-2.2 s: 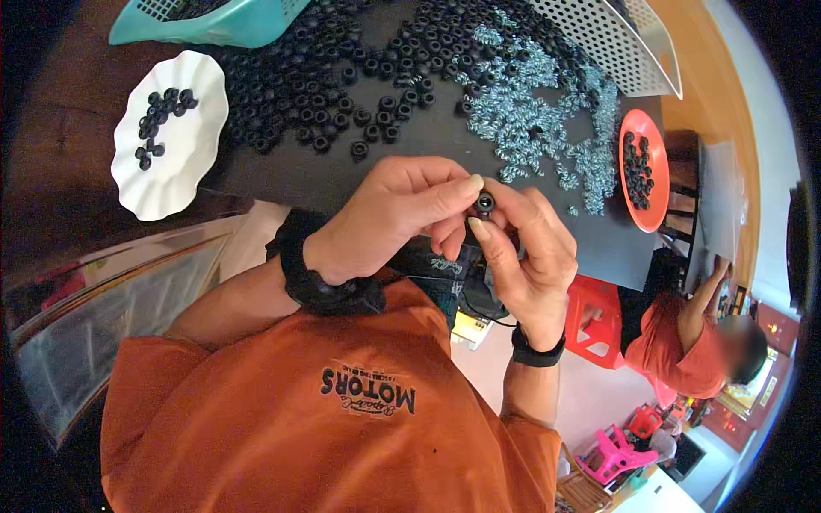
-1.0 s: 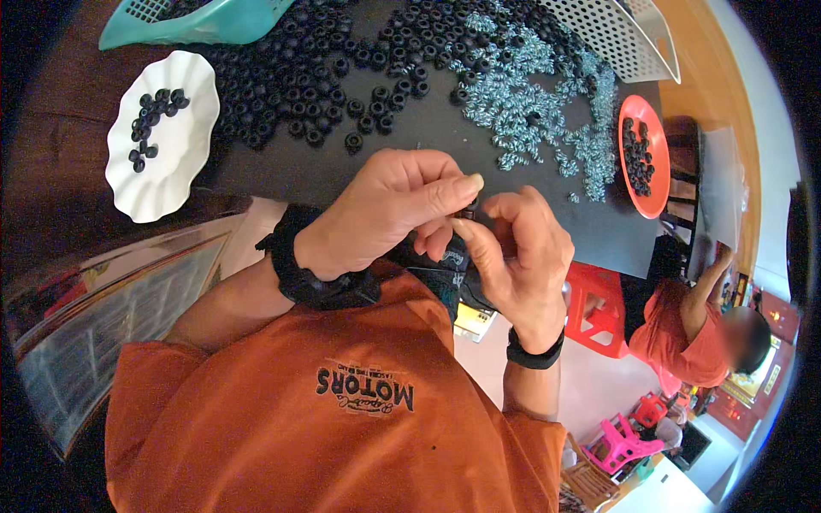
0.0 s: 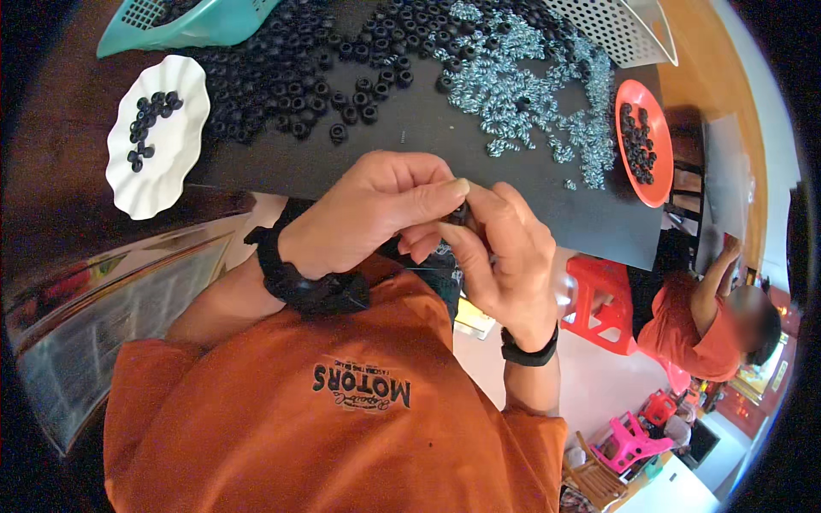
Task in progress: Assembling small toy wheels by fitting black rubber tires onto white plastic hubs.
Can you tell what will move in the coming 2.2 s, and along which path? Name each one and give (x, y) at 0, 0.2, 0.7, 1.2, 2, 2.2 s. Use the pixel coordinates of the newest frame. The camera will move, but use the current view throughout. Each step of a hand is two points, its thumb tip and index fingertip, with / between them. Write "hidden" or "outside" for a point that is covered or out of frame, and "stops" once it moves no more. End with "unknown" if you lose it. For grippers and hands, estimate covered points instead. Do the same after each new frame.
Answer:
black round plastic piece with insert: (459, 212) (462, 209) (485, 215) (642, 172) hidden hidden
left hand: (460, 184)/(448, 222) (463, 178)/(454, 217) (484, 190)/(468, 226) (457, 168)/(462, 201) (441, 188)/(442, 201) (442, 195)/(440, 206)
right hand: (451, 230)/(463, 196) (458, 236)/(477, 179) (470, 228)/(487, 202) (649, 182)/(652, 168) (527, 121)/(512, 92) (523, 89)/(503, 56)

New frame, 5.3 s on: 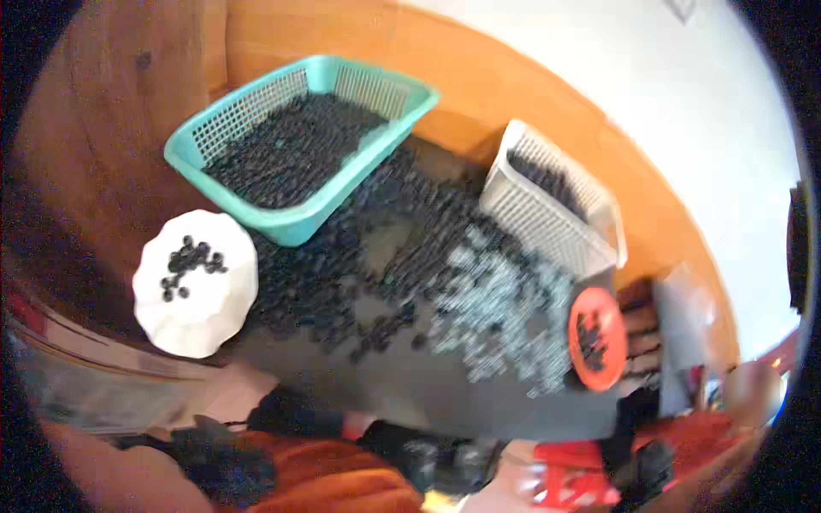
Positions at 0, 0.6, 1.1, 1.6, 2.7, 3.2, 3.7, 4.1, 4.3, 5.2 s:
black rubber tire: hidden hidden hidden hidden hidden hidden (376, 268) (372, 263) (419, 299) (423, 376)
left hand: (114, 373)/(97, 389) (173, 402)/(156, 389) (436, 433)/(423, 428) (432, 420)/(416, 416) (432, 418)/(415, 414) (432, 419)/(418, 414) (434, 415)/(411, 415) (433, 411)/(413, 412) (401, 359)/(420, 371) (415, 348)/(425, 377)

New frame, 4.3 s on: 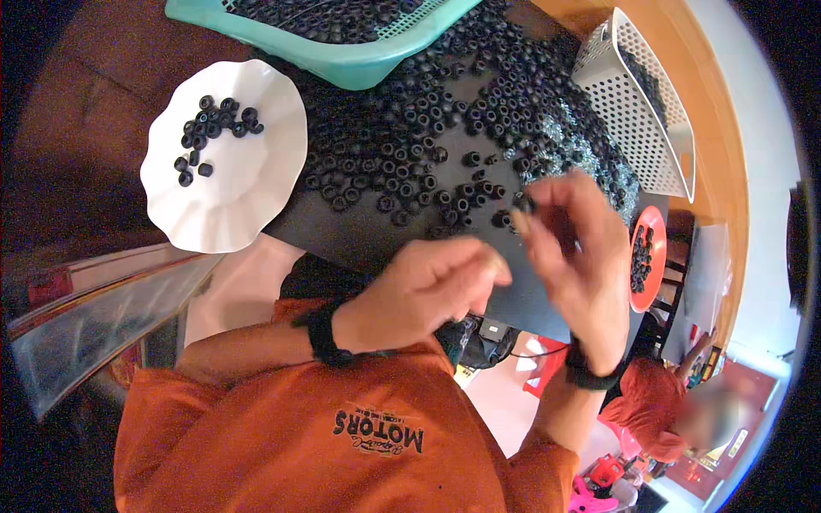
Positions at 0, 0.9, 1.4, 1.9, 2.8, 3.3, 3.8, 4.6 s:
black rubber tire: (523, 204) (505, 292) (507, 296) (507, 287) (509, 309) (511, 310) (508, 291) (513, 298)
left hand: (492, 274)/(503, 285) (504, 258)/(504, 290) (497, 277)/(506, 290) (498, 280)/(505, 286) (504, 309)/(496, 309) (506, 306)/(501, 310) (499, 281)/(503, 293) (508, 287)/(515, 299)
right hand: (522, 224)/(536, 204) (498, 301)/(516, 287) (504, 309)/(526, 288) (575, 266)/(581, 250) (611, 227)/(612, 218) (603, 207)/(606, 202) (538, 306)/(544, 296) (510, 309)/(525, 305)

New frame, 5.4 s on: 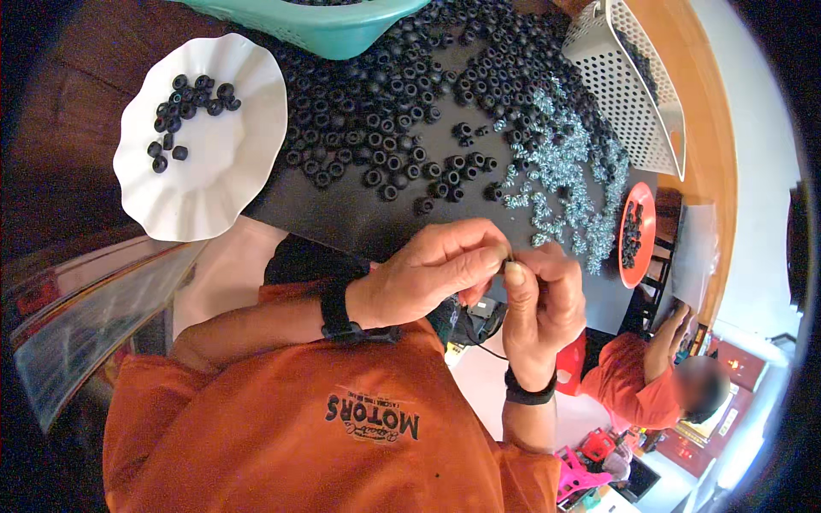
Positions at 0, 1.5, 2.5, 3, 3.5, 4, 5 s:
black rubber tire: (504, 263) (475, 244) (489, 248) (501, 260) (499, 258) (502, 266) (504, 291)
small black plastic hub: (467, 141) (465, 142) (519, 262) (525, 278) (518, 268) (517, 287) (514, 303)
small metal spring: (509, 259) (476, 245) (490, 250) (504, 261) (501, 259) (503, 267) hidden
left hand: (496, 253)/(508, 267) (465, 233)/(477, 240) (478, 232)/(486, 249) (494, 244)/(501, 260) (492, 243)/(497, 261) (498, 249)/(496, 273) (503, 288)/(498, 291)
right hand: (500, 267)/(520, 264) (483, 149)/(488, 139) (520, 269)/(529, 258) (518, 287)/(527, 272) (516, 281)/(523, 261) (508, 297)/(529, 284) (504, 309)/(527, 299)

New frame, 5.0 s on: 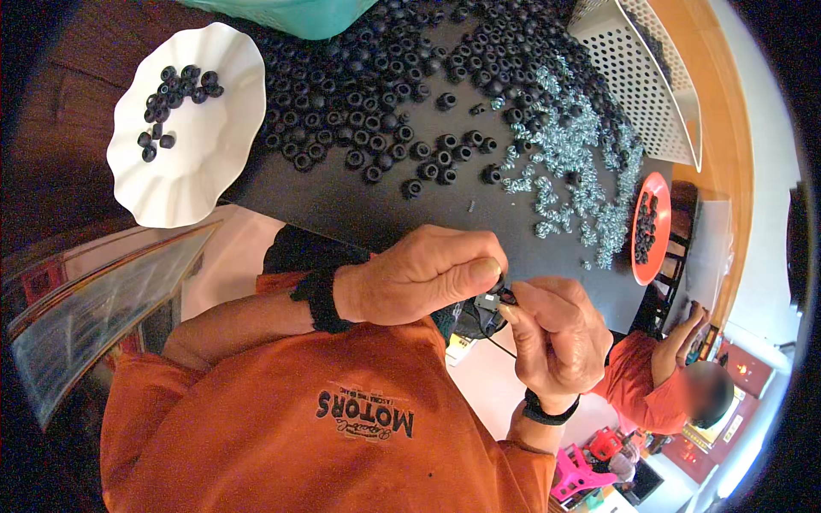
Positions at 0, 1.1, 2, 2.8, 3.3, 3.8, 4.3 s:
black rubber tire: (498, 282) (495, 299) (485, 308) (485, 288) (484, 276) (492, 284) (660, 258)
small black plastic hub: (507, 296) (499, 306) (487, 313) (485, 293) (484, 281) (492, 285) (660, 258)
left hand: (495, 279)/(493, 283) (495, 294)/(485, 295) (496, 289)/(476, 303) (491, 293)/(467, 308) (490, 254)/(471, 289) (495, 262)/(480, 285) (501, 282)/(474, 295)
right hand: (497, 303)/(523, 292) (487, 318)/(511, 305) (475, 330)/(507, 263) (470, 319)/(484, 278) (464, 302)/(483, 244) (478, 293)/(498, 266) (659, 262)/(657, 253)

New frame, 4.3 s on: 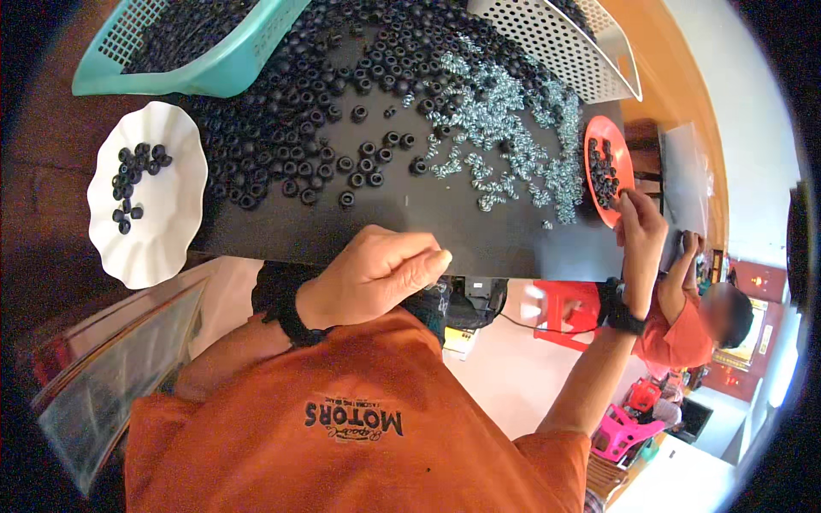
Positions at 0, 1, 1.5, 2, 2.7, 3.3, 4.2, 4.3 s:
black rubber tire: hidden hidden (334, 116) (393, 158) (426, 265) (427, 267) (436, 235) (437, 234)
left hand: (441, 262)/(426, 282) (453, 292)/(426, 292) (453, 298)/(436, 293) (420, 253)/(422, 245) (403, 255)/(430, 252) (413, 262)/(435, 263) (421, 224)/(442, 232) (421, 224)/(442, 232)
right hand: (621, 199)/(617, 191) (418, 107)/(401, 96) (360, 118)/(353, 99) (408, 178)/(402, 149) (421, 283)/(425, 251) (529, 234)/(527, 212) (503, 188)/(507, 182) (499, 198)/(504, 192)

